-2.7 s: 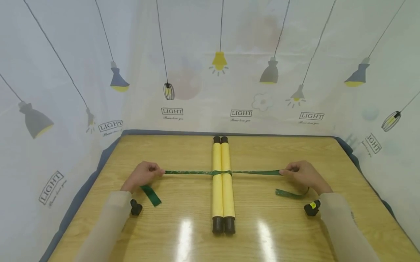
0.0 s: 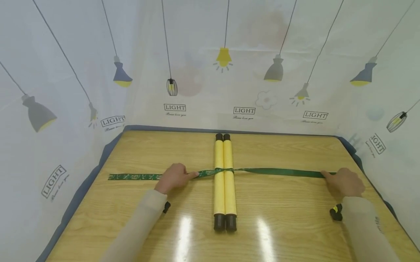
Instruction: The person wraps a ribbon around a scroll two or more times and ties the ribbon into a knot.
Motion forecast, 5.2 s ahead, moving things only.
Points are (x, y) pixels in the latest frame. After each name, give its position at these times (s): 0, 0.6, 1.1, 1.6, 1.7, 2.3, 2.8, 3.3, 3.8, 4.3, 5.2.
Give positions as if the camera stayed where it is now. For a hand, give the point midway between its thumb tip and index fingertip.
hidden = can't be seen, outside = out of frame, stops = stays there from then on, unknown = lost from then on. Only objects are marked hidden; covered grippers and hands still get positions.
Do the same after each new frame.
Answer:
left hand: (193, 175) (195, 177) (195, 174) (197, 172) (198, 171) (202, 170) (206, 169) (210, 169) (215, 168) (216, 167) (215, 164)
right hand: (323, 176) (321, 174) (319, 167) (303, 160) (299, 159) (273, 157) (259, 155) (245, 150) (230, 149) (217, 148) (221, 148)

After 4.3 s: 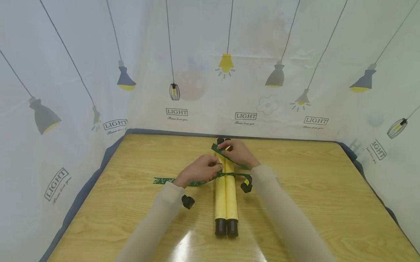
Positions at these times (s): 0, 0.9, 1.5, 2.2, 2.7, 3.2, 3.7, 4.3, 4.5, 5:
left hand: (220, 167) (219, 164) (221, 163) (219, 159) (214, 151) (217, 155) (214, 161) (209, 162) (207, 163) (213, 183)
right hand: (220, 149) (224, 149) (219, 162) (220, 161) (221, 161) stops

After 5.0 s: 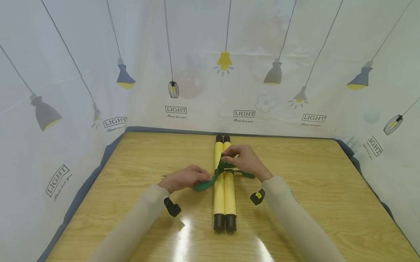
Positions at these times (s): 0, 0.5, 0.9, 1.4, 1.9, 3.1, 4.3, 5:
left hand: (211, 180) (237, 187) (248, 190) (226, 169) (226, 162) (220, 160) (216, 156) (211, 155)
right hand: (222, 157) (222, 156) (222, 156) (223, 156) (222, 157) (234, 183) (264, 192) (276, 201)

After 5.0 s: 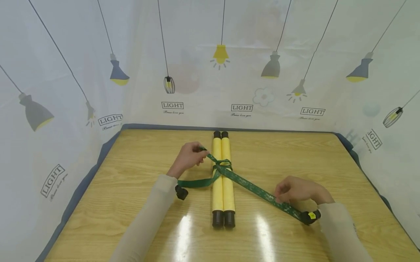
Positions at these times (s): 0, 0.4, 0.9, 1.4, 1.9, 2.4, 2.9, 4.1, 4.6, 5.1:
left hand: (209, 152) (207, 155) (211, 147) (224, 164) (220, 167) (223, 164) (224, 163) (223, 162) (222, 169) (212, 174)
right hand: (274, 197) (275, 196) (263, 181) (237, 162) (224, 160) (225, 160) (226, 161) (227, 161) (228, 159) (231, 159)

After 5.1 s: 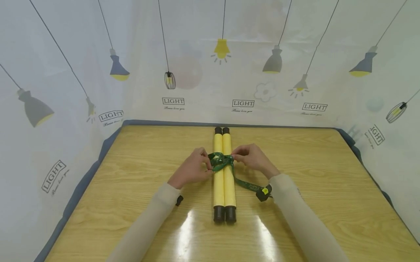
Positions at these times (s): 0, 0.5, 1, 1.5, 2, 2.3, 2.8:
left hand: (213, 170) (216, 154) (216, 156) (209, 155) (206, 152) (203, 154) (200, 159)
right hand: (232, 155) (230, 155) (229, 156) (234, 154) (237, 153) (240, 153) (247, 156)

